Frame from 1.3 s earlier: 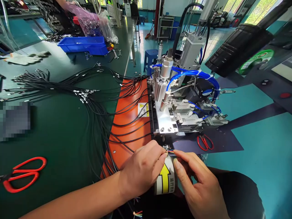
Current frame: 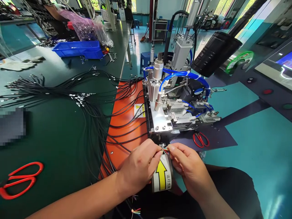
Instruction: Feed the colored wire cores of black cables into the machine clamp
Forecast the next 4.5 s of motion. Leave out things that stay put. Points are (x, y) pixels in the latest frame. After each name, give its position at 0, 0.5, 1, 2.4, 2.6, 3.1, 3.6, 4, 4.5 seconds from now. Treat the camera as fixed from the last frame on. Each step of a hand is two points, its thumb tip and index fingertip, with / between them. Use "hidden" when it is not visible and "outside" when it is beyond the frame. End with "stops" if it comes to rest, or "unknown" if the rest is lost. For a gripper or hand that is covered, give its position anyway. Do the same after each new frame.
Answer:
black cable with colored cores: (163, 149) (163, 149) (161, 144) stops
left hand: (160, 154)/(162, 154) (161, 153)/(162, 153) (152, 152)/(160, 146) (149, 151)/(159, 147) (149, 150)/(158, 146) (149, 151)/(158, 146) (149, 151)/(158, 146) (153, 152)/(160, 148) (154, 152)/(160, 147)
right hand: (169, 145)/(169, 155) (167, 145)/(166, 152) (167, 142)/(165, 147) (166, 141)/(165, 147) (166, 141)/(165, 147) (167, 141)/(165, 147) (167, 141)/(165, 147) (166, 141)/(165, 147) (166, 146)/(166, 153)

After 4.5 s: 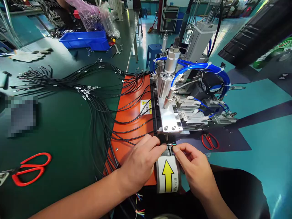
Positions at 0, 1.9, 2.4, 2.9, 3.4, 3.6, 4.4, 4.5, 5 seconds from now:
black cable with colored cores: (167, 145) (147, 135) (147, 135) (147, 135) hidden hidden hidden hidden hidden
black cable with colored cores: hidden (129, 183) (138, 167) (149, 153) (171, 154) (170, 150) (169, 150) stops
left hand: (161, 152)/(168, 147) (142, 135)/(148, 132) (116, 158)/(128, 164) (137, 154)/(141, 158) (170, 158)/(173, 156) (168, 155)/(171, 153) (167, 156)/(169, 155) stops
right hand: (174, 147)/(173, 153) (133, 208)/(135, 205) (148, 181)/(147, 194) (154, 214)/(148, 202) (189, 176)/(185, 167) (184, 168)/(182, 154) (180, 168)/(176, 153) (179, 167)/(176, 153) (173, 162)/(170, 160)

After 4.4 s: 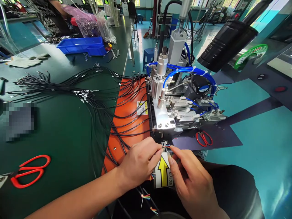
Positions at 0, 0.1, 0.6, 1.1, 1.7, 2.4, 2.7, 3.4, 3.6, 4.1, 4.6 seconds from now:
left hand: (161, 151)/(163, 151) (161, 151)/(163, 151) (161, 151)/(163, 151) (161, 152)/(164, 152) (162, 153)/(165, 153) (162, 153)/(164, 153) (162, 153)/(164, 154) (154, 149)/(162, 145) stops
right hand: (173, 162)/(170, 149) (173, 161)/(169, 149) (167, 157)/(164, 155) (169, 149)/(165, 148) (168, 148)/(166, 151) (172, 146)/(169, 148) (170, 145)/(167, 150) (170, 140)/(168, 145) stops

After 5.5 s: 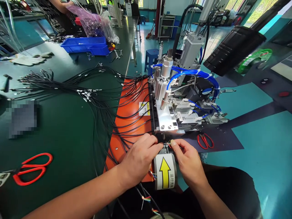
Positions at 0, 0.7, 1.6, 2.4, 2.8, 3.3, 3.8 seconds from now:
black cable with colored cores: (165, 144) (165, 145) (164, 144) (147, 131) (147, 131) (147, 131) hidden
black cable with colored cores: (151, 173) (151, 173) (151, 173) (145, 169) (146, 164) (172, 150) (170, 144)
left hand: (159, 149)/(165, 147) (159, 149)/(165, 146) (158, 149)/(164, 147) (146, 142)/(152, 142) (140, 149)/(146, 149) (169, 153)/(170, 153) (167, 150)/(167, 151)
right hand: (173, 141)/(170, 148) (172, 144)/(172, 151) (171, 141)/(170, 145) (156, 170)/(153, 172) (156, 166)/(156, 173) (184, 160)/(184, 148) (182, 155)/(180, 146)

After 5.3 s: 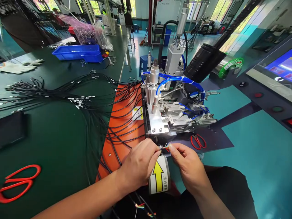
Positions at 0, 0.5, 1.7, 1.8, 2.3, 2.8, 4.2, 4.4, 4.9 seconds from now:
black cable with colored cores: (162, 148) (163, 148) (158, 147) (158, 147) (158, 147) (158, 147) (156, 148) stops
left hand: (158, 153)/(158, 155) (158, 154)/(158, 155) (152, 153)/(158, 149) (152, 154)/(158, 149) (150, 153)/(158, 150) (151, 155)/(158, 150) (150, 155)/(154, 153) (147, 152)/(155, 152) (147, 153)/(155, 152)
right hand: (170, 147)/(165, 150) (169, 145)/(166, 149) (164, 144)/(163, 149) (164, 144)/(163, 149) (164, 144)/(163, 149) (164, 143)/(163, 149) (163, 146)/(161, 149) (167, 147)/(164, 148) (163, 148)/(163, 155)

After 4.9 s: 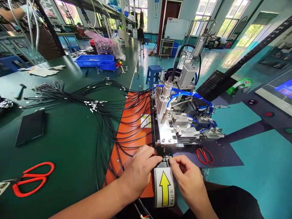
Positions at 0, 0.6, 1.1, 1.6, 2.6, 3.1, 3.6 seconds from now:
black cable with colored cores: (164, 158) (165, 158) (165, 157) (165, 157) (164, 157) (147, 146) (147, 146)
left hand: (155, 162)/(163, 162) (154, 162)/(163, 161) (156, 162)/(163, 161) (157, 162)/(164, 161) (155, 161)/(158, 163) (149, 169)/(156, 163) (143, 180)/(146, 183)
right hand: (171, 159)/(170, 165) (174, 156)/(172, 159) (172, 155)/(170, 155) (171, 154)/(169, 157) (174, 154)/(171, 160) unknown

